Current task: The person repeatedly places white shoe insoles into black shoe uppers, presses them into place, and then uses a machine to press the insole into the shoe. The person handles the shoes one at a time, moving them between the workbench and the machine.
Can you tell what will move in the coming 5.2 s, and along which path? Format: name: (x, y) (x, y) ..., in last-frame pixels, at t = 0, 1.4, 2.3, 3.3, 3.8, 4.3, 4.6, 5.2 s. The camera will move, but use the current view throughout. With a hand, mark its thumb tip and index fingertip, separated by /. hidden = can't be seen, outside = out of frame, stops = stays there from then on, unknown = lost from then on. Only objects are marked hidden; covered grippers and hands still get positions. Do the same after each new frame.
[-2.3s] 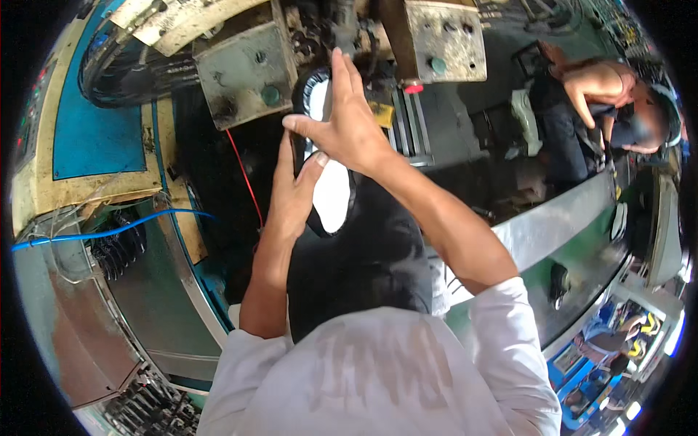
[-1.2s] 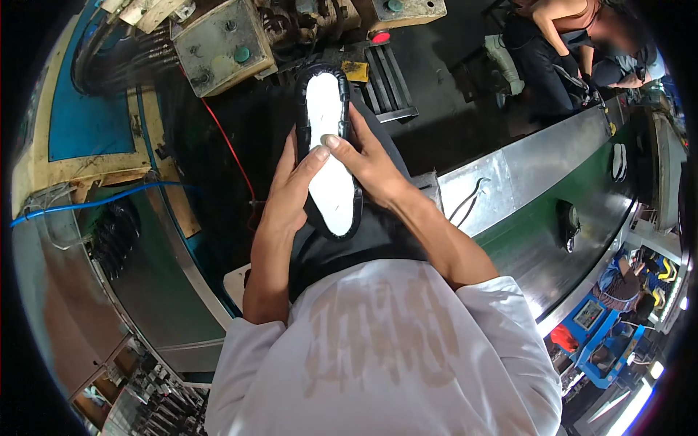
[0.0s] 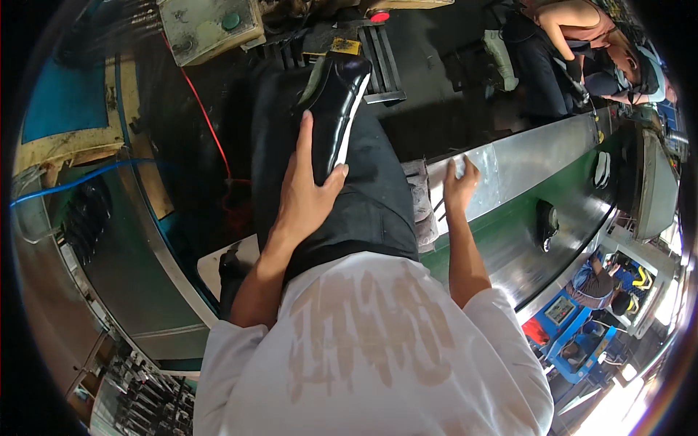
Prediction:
black shoe with white insole: (334, 118) (321, 141) (103, 188) hidden hidden hidden hidden hidden
black shoe with white insole: hidden hidden outside outside outside (327, 129) (320, 130) (322, 128)
metal lasting pliers: (452, 185) (365, 139) (391, 120) (350, 127) (366, 118) (372, 91) (343, 87) (335, 68)
left hand: (340, 169)/(305, 114) (319, 178)/(303, 124) (125, 192)/(106, 175) (191, 64)/(194, 60) outside (338, 141)/(309, 105) (327, 140)/(298, 105) (307, 122)/(298, 112)
right hand: (450, 160)/(465, 155) (373, 163)/(374, 151) (378, 150)/(377, 139) (351, 149)/(363, 141) (359, 143)/(370, 137) (392, 120)/(397, 99) (365, 110)/(371, 95) (364, 80)/(367, 70)

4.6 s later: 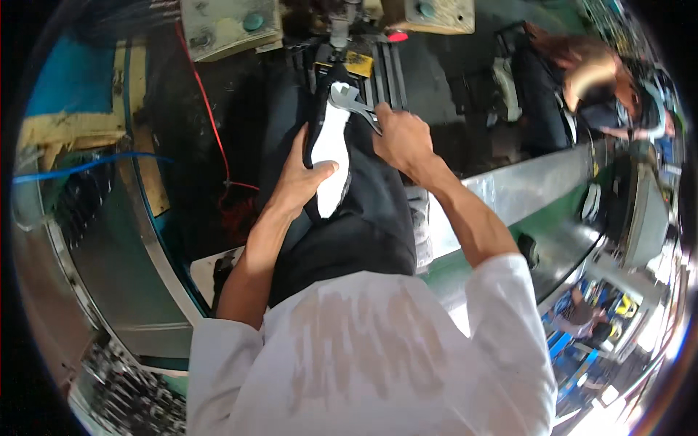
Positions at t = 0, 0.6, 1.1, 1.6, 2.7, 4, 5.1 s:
black shoe with white insole: (330, 147) (331, 145) (317, 149) (324, 153) (314, 153) (220, 189) (109, 253)
metal lasting pliers: (358, 107) (351, 87) (389, 82) (388, 129) (389, 168) (450, 224) (450, 224)
left hand: (337, 158)/(310, 119) (320, 140)/(309, 126) (305, 158)/(314, 137) (320, 179)/(310, 136) (302, 173)/(306, 143) (264, 226)/(227, 194) (132, 274)/(116, 250)
right hand: (377, 132)/(384, 118) (379, 102)/(382, 92) (370, 111)/(380, 102) (371, 153)/(377, 138) (388, 197)/(397, 182) (271, 156)/(250, 122) (388, 110)/(384, 110)

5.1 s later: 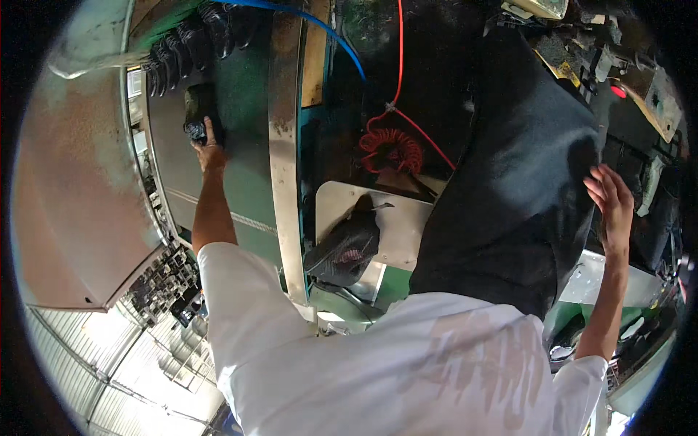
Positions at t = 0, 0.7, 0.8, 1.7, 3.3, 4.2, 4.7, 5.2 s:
black shoe with white insole: (576, 339) (576, 339) (576, 339) (563, 336) (596, 286) (594, 285) (593, 278) (592, 267)
left hand: (219, 145)/(212, 115) (252, 137)/(253, 121) (257, 106)/(250, 89) (576, 180)/(578, 174) (623, 210)/(625, 203) (614, 221)/(623, 191) (607, 196)/(605, 175) (590, 201)/(588, 169)
right hand: (608, 176)/(599, 165) (464, 328)/(463, 328) (462, 331)/(463, 332) (550, 324)/(543, 328) (620, 213)/(621, 214) (616, 230)/(621, 204) (606, 217)/(615, 193) (603, 207)/(605, 187)

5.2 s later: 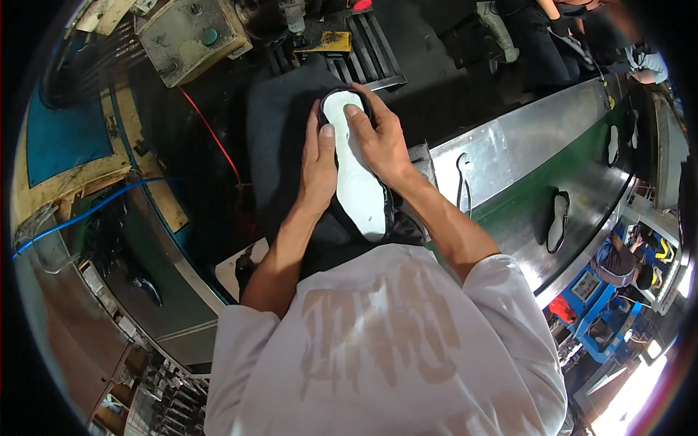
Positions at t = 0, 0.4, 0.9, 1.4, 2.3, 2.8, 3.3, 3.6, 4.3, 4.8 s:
black shoe with white insole: (356, 166) (353, 162) (349, 168) (309, 165) (263, 144) (260, 137) outside outside outside outside
left hand: (328, 124)/(322, 103) (337, 116)/(331, 94) (337, 130)/(323, 100) (341, 233)/(268, 116) (227, 119)/(233, 111) (227, 115)/(235, 103) (283, 68)/(277, 58) (306, 73)/(303, 63) (300, 77)/(300, 68) (298, 75)/(298, 67)
right hand: (349, 110)/(352, 92) (375, 107)/(356, 106) (348, 155)/(370, 121) (336, 171)/(359, 104) (326, 188)/(271, 182) (329, 180)/(283, 176) outside outside outside outside

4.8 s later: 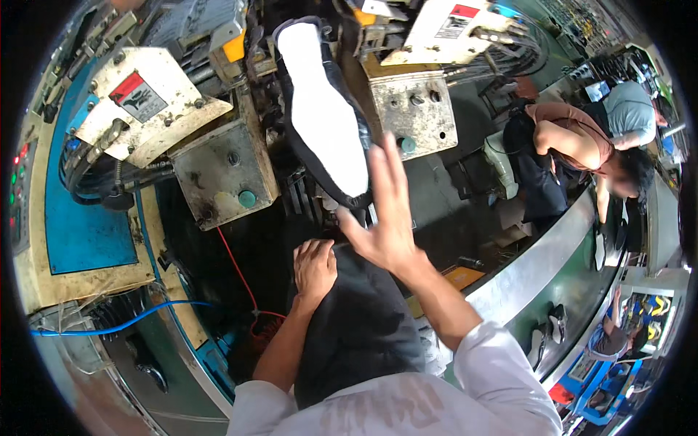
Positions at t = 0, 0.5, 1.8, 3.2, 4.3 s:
black shoe with white insole: (324, 112) (324, 112) (306, 53) (288, 8) (288, 8)
black shoe with white insole: (537, 348) (537, 348) (537, 348) (537, 348) (482, 350)
left hand: (330, 251)/(330, 242) (308, 223)/(310, 216) (308, 250)/(308, 235) (270, 229)/(271, 220) (475, 308)/(485, 277)
right hand: (345, 209)/(363, 155) (360, 251)/(353, 239) (298, 89)/(289, 46) (485, 401)/(497, 401) (467, 344)/(477, 323)

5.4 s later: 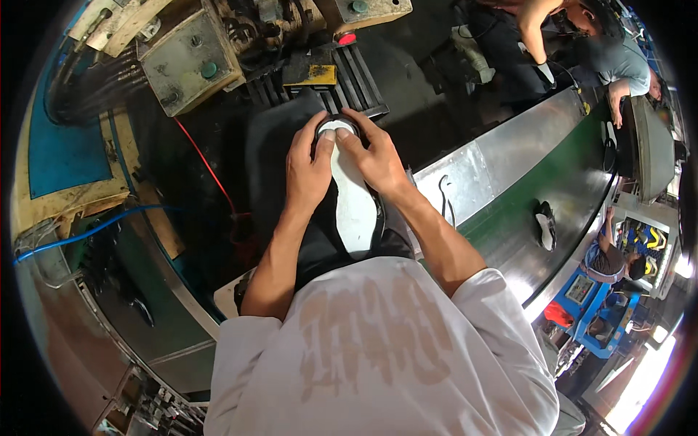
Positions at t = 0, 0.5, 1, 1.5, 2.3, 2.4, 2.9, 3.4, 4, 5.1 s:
black shoe with white insole: outside outside outside outside outside outside outside outside (205, 173) (249, 103)
black shoe with white insole: (352, 189) (351, 184) (350, 184) (351, 186) (341, 168) (337, 165) (352, 145) outside outside hidden
left hand: (326, 132)/(323, 116) (324, 125)/(328, 116) (325, 129)/(327, 115) (317, 146)/(318, 134) (322, 139)/(302, 135) (307, 128)/(277, 109) (285, 92)/(285, 85) outside (169, 177)/(213, 150) (223, 109)/(249, 109)
right hand: (340, 133)/(345, 112) (339, 139)/(345, 118) (337, 140)/(344, 115) (346, 136)/(349, 118) (353, 237)/(337, 199) (355, 237)/(337, 204) (373, 211)/(360, 178) (344, 16)/outside outside outside

